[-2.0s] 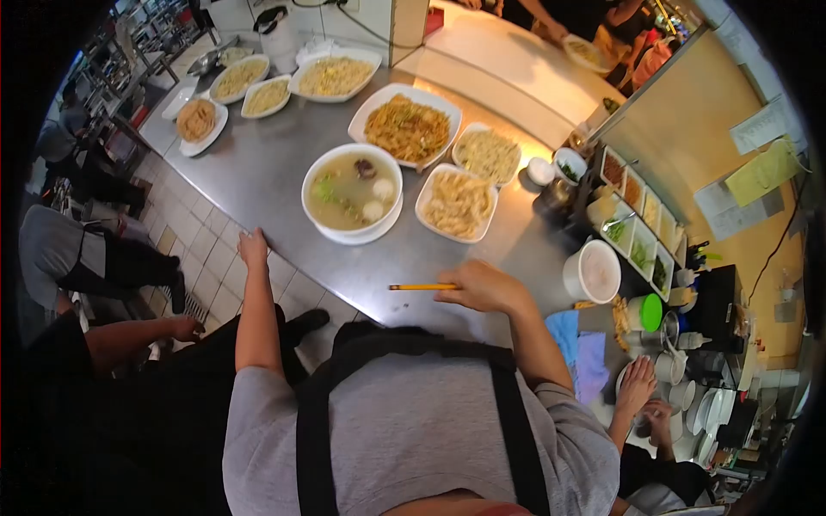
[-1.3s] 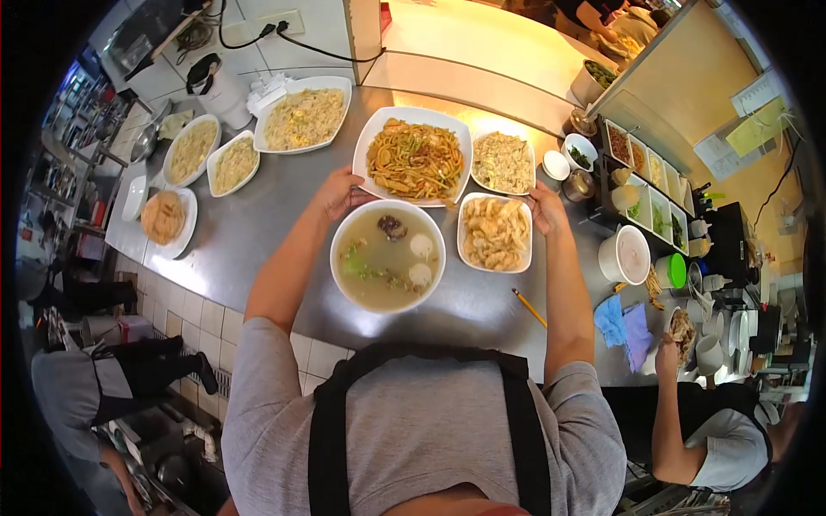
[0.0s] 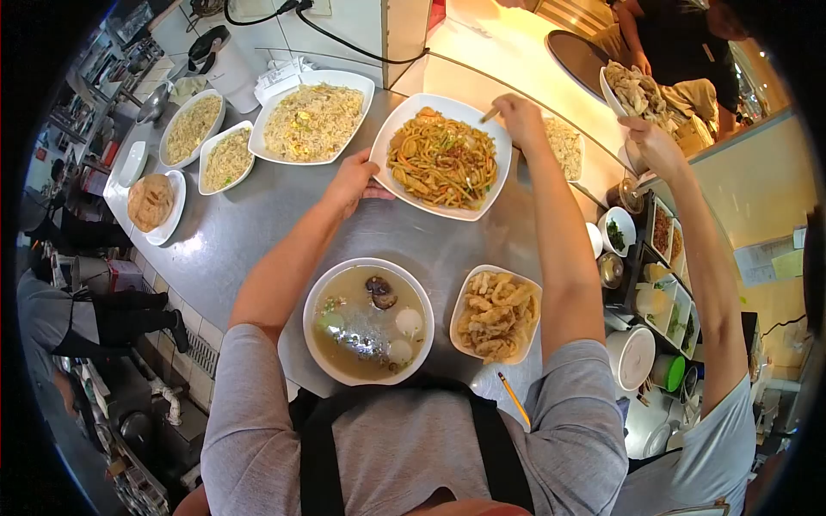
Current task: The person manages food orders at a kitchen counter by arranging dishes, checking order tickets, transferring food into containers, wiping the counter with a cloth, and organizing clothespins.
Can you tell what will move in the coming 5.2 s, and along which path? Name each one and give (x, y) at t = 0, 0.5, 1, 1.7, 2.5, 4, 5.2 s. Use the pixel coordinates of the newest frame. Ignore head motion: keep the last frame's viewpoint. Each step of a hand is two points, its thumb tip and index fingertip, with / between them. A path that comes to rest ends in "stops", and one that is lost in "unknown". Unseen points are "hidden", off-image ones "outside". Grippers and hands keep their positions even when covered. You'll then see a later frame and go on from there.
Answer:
large white dish of fried noodles: (441, 157) (468, 111) (481, 98) stops
square dish of battered fried pieces: (496, 315) (496, 315) (496, 315) (498, 316) (535, 223) hidden (540, 203)
white soup bowl on a saucer: (369, 321) (369, 321) (369, 321) (369, 323) (437, 205) (452, 175) (452, 175)
wooden clothespin: (489, 115) (514, 71) stops
left hand: (379, 169)/(388, 152) (416, 111)/(422, 105) (287, 230)/(295, 219) (325, 363)/(339, 354) (392, 239)/(399, 239) (182, 256)/(186, 257) (192, 256)/(194, 252)
right hand: (498, 99)/(499, 98) (578, 176)/(591, 167) (575, 317)/(586, 292) (512, 349)/(506, 337) (547, 256)/(535, 247) unknown

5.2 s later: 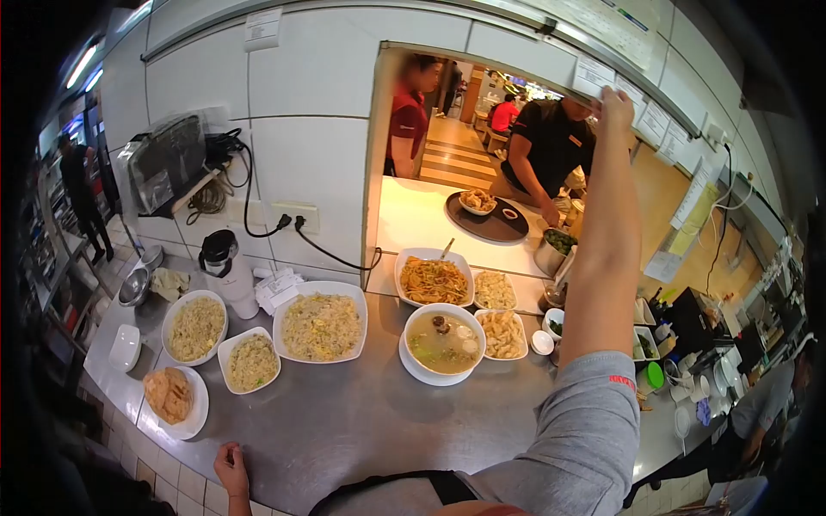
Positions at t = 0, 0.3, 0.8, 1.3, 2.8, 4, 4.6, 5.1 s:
white paper order ticket: (263, 30) (263, 30) (275, 36) hidden (547, 58) (556, 54) (556, 62) (556, 62)
left hand: (236, 449)/(236, 446) (245, 455)/(245, 453) (239, 456)/(238, 453) (237, 451)/(236, 447) (266, 462)/(246, 447) unknown
right hand: (606, 87)/(613, 89) (513, 52)/(517, 59) (288, 21)/(292, 25) (451, 62)/(458, 60) (556, 79)/(552, 58) (565, 69)/(564, 48) (584, 100)/(584, 80) (614, 124)/(616, 101)

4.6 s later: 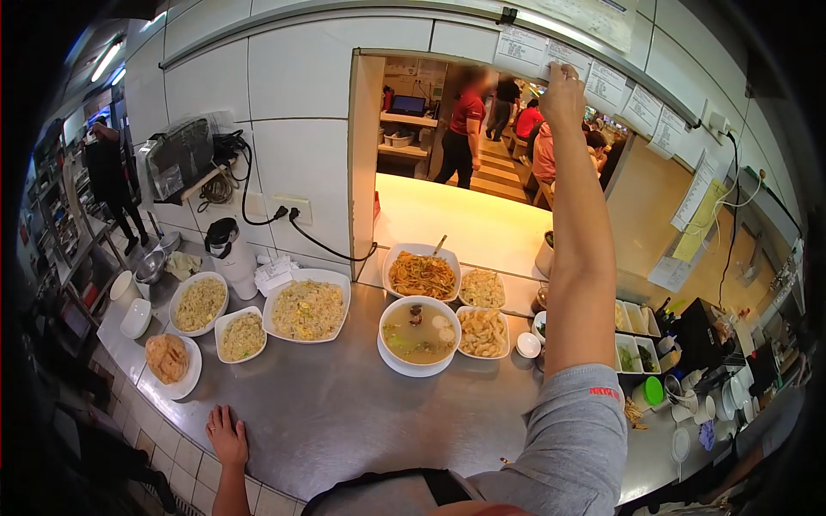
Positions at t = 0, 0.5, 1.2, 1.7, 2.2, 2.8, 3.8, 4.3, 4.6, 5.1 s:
small square dish of fried rice with green bits: (240, 335) (240, 335) (240, 335) (240, 335) (241, 332) (241, 328) (412, 436) (411, 444) (400, 447) (455, 464)
round white bowl of fried rice: (199, 303) (199, 303) (199, 303) (199, 303) (199, 303) (199, 303) (199, 303) (190, 290) (181, 292) (177, 323)
left hand: (240, 425)/(224, 409) (239, 425)/(225, 409) (240, 425)/(225, 410) (225, 424)/(224, 418) (244, 408)/(252, 413) (222, 353)/(228, 349) (240, 349)/(244, 353) (190, 303)/(196, 297) (182, 306)/(188, 302) (177, 346)/(184, 341)
right hand: (553, 87)/(553, 67) (594, 112)/(594, 87) (612, 123)/(617, 108) (449, 488)/(446, 471) (507, 463)/(516, 448) (527, 452)/(524, 441) (493, 440)/(491, 431) (444, 432)/(438, 420) (439, 442)/(434, 428) (481, 480)/(483, 469)

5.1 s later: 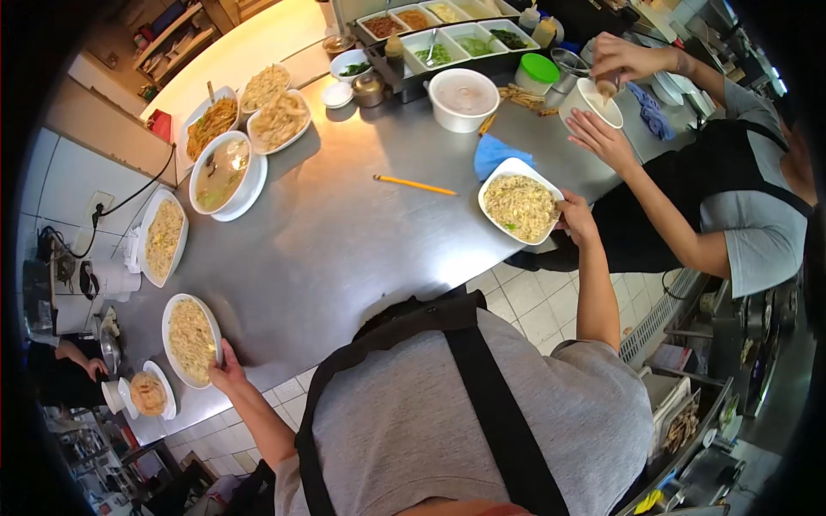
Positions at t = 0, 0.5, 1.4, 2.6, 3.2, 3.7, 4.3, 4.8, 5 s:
small square dish of fried rice with green bits: (520, 204) (534, 187) stops
round white bowl of fried rice: (192, 341) (292, 309) (435, 245) stops
white rice paddle: hidden hidden (599, 88) (482, 281) (504, 280) (565, 209) (578, 191) (526, 232) (498, 233)
left hand: (213, 358)/(212, 345) (290, 360)/(295, 343) (384, 282)/(389, 263) (380, 322)/(378, 306) (359, 400)/(356, 402) (383, 356)/(381, 355) (380, 359)/(381, 355) (369, 318)/(374, 305) (385, 295)/(385, 274)
right hand: (556, 204)/(547, 194) (582, 199)/(576, 184) (623, 90)/(616, 81) (494, 313)/(492, 301) (522, 294)/(513, 282) (578, 224)/(577, 220) (598, 223)/(604, 208) (559, 272)/(559, 254) (523, 268)/(524, 253)

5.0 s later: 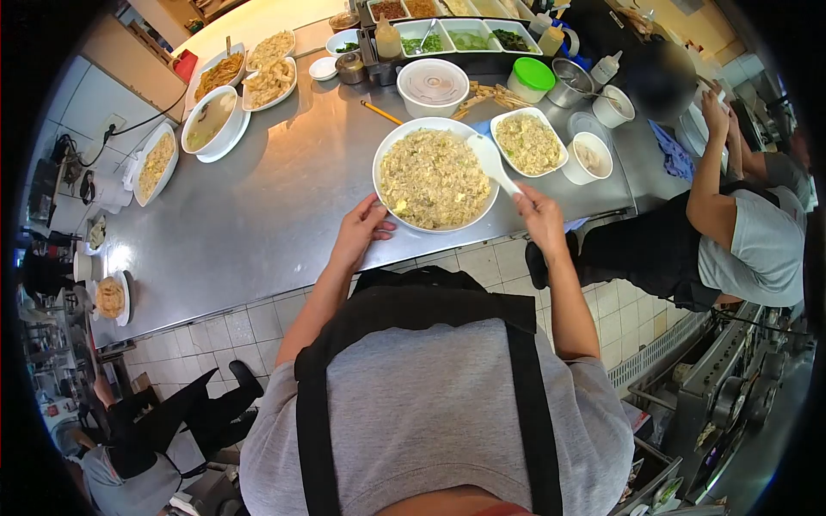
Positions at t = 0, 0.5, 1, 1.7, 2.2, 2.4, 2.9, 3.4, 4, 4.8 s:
white rice paddle: (494, 165) (506, 188) (562, 156) (566, 137) (478, 148) (474, 162) (474, 150) hidden hidden hidden
blue cloth: (481, 128) (481, 128) (481, 128) (481, 128) (481, 128) (481, 128) (481, 128) (481, 128) (481, 128) (524, 140)
left hand: (383, 207)/(383, 195) (384, 208)/(380, 195) (385, 207)/(381, 194) (386, 206)/(383, 194) (385, 206)/(383, 193) (385, 206)/(382, 193) (383, 200)/(384, 191) (382, 232)/(374, 208) (288, 321)/(290, 328) (423, 212)/(412, 204)
right hand: (516, 197)/(516, 188) (524, 207)/(517, 202) (576, 177)/(571, 174) (585, 168)/(588, 157) (512, 176)/(503, 163) (523, 182)/(506, 168) (530, 186)/(511, 168) (573, 164)/(567, 141) (521, 96)/(523, 97) (529, 160)/(528, 144)

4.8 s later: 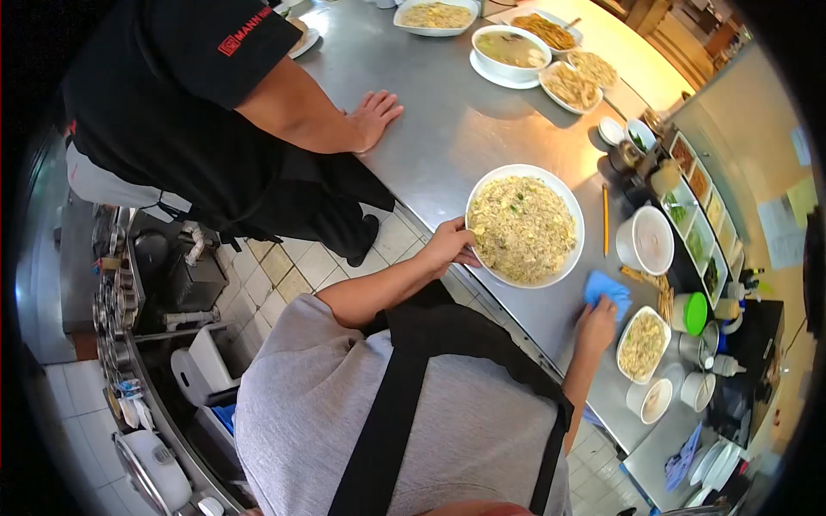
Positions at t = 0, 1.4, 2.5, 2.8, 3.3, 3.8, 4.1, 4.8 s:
small square dish of fried rice with green bits: (643, 344) (643, 344) (670, 398) (660, 390) (609, 322) (602, 300) stops
round white bowl of fried rice: (524, 227) (440, 143) (449, 130) stops
blue cloth: (607, 293) (608, 346) (646, 438) (633, 414) (642, 397) stops
white paper cup of dumplings: (652, 400) (652, 400) (652, 400) (652, 400) (661, 406) (648, 361) stops
squeeze bottle of brown sauce: (665, 178) (665, 178) (665, 178) (665, 178) (665, 178) (665, 178) (665, 178) (638, 317)
left hand: (476, 238)/(482, 227) (447, 159)/(440, 152) (667, 371)/(669, 365) (648, 375)/(652, 367) (585, 334)/(585, 322) (568, 320)/(561, 307) (563, 351)/(562, 341) (600, 355)/(599, 356)
right hand: (589, 307)/(602, 297) (600, 349)/(612, 338) (643, 445)/(653, 439) (631, 423)/(638, 417) (673, 424)/(675, 421) (667, 369)/(665, 362) (693, 298)/(704, 293) (672, 371)/(677, 361)

